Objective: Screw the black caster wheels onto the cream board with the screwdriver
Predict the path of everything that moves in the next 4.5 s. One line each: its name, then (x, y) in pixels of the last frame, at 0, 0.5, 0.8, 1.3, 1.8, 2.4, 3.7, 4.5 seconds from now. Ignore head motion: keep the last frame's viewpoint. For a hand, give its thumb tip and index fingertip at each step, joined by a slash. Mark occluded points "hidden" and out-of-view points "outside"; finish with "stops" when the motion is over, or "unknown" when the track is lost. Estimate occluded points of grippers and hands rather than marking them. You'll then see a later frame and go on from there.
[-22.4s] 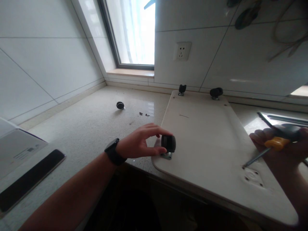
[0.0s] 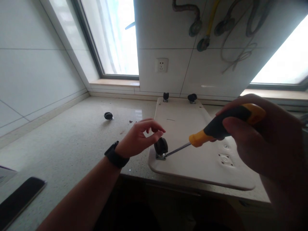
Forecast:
yellow and black screwdriver: (212, 131) (200, 131) (194, 131) (184, 127) (177, 129) (178, 129) stops
left hand: (160, 133)/(163, 134) (168, 143)/(172, 143) (169, 145)/(173, 144) (176, 155)/(173, 145) (175, 151)/(176, 146) (177, 150)/(176, 144) (178, 151)/(175, 146) (180, 151)/(173, 148)
right hand: (216, 119)/(220, 122) (201, 123)/(208, 123) (192, 123)/(200, 120) (172, 119)/(192, 116) (184, 121)/(169, 107) (185, 122)/(164, 108) (174, 125)/(174, 106) (167, 122)/(180, 109)

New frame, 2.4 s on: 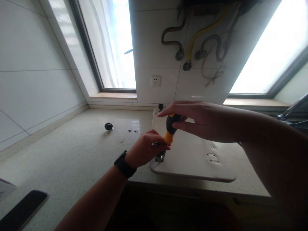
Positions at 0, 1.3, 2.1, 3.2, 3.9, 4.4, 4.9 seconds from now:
right hand: (172, 125)/(159, 116) (165, 127)/(165, 115) (161, 125)/(170, 117) (173, 130)/(162, 117) (166, 125)/(163, 110) (158, 119)/(176, 117) (172, 127)/(158, 109)

